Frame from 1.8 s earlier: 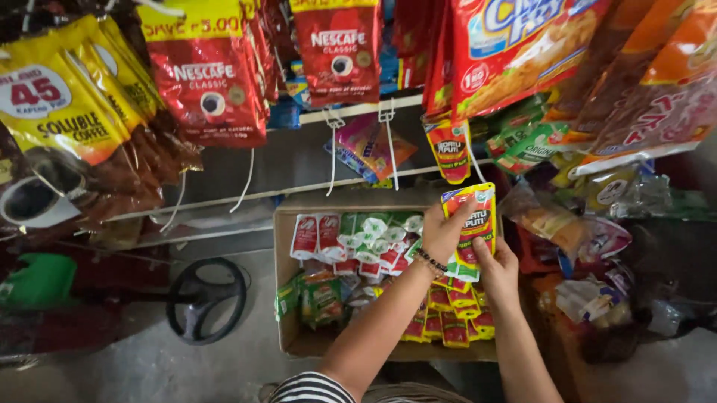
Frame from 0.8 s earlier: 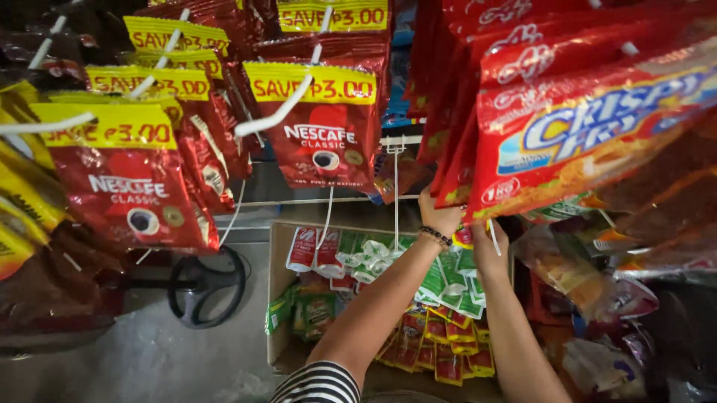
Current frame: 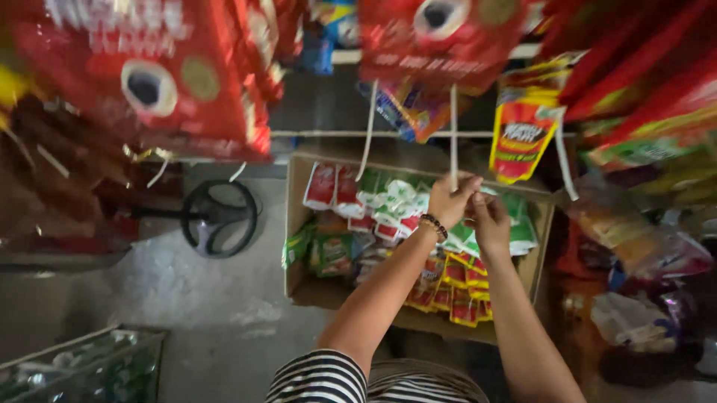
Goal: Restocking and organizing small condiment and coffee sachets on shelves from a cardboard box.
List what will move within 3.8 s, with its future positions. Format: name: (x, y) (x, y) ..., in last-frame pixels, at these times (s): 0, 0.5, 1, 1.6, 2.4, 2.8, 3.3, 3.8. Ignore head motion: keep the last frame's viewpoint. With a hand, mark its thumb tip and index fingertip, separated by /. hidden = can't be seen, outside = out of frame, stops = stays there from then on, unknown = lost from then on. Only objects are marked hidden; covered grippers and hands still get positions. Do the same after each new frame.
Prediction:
yellow and red Datu Puti sachet: hidden hidden hidden (363, 306) (443, 263) (491, 236) (494, 228) (494, 227)
left hand: (476, 180)/(473, 180) (377, 281)/(377, 284) (364, 306)/(367, 309) (364, 290)/(368, 287) (450, 252)/(453, 244) (509, 230)/(513, 213) (517, 197)/(520, 190) (521, 196)/(520, 194)
right hand: (479, 196)/(474, 198) (402, 278)/(401, 286) (399, 285)/(398, 287) (372, 322)/(372, 318) (441, 290)/(442, 283) (496, 264)/(495, 254) (502, 245)/(501, 236) (502, 237)/(499, 226)

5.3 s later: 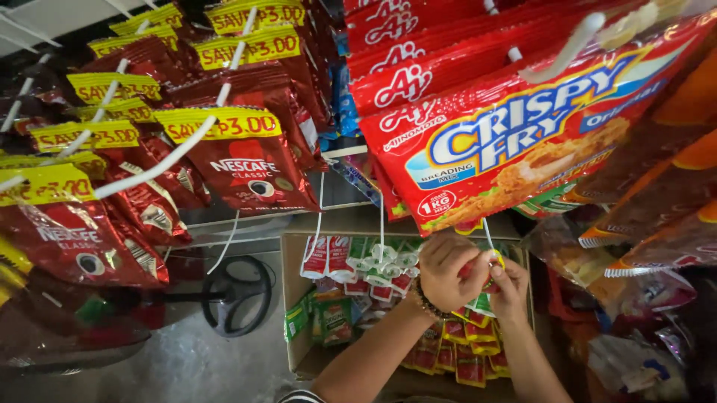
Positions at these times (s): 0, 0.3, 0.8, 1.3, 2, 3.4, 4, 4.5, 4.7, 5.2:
yellow and red Datu Puti sachet: (484, 269) (483, 233) (468, 211) (476, 200) (468, 194) stops
yellow and red Datu Puti sachet: (405, 335) (405, 335) (405, 335) (405, 335) (405, 335) (405, 335) (391, 369) (454, 311) (481, 291) (515, 258)
left hand: (487, 252)/(478, 253) (473, 218)/(471, 216) (470, 183)/(464, 165) (459, 179)/(454, 170) (411, 267)/(409, 267) (372, 353)/(385, 360) (369, 334)/(374, 327) (433, 290)/(439, 283) (462, 268)/(468, 260) (499, 225)/(505, 222)
right hand: (496, 269)/(486, 262) (486, 249)/(480, 247) (475, 192)/(477, 202) (484, 201)/(481, 206) (457, 269)/(456, 276) (397, 358)/(396, 360) (404, 399)/(401, 396) (461, 342)/(454, 331) (493, 324)/(483, 314) (531, 288)/(521, 276)

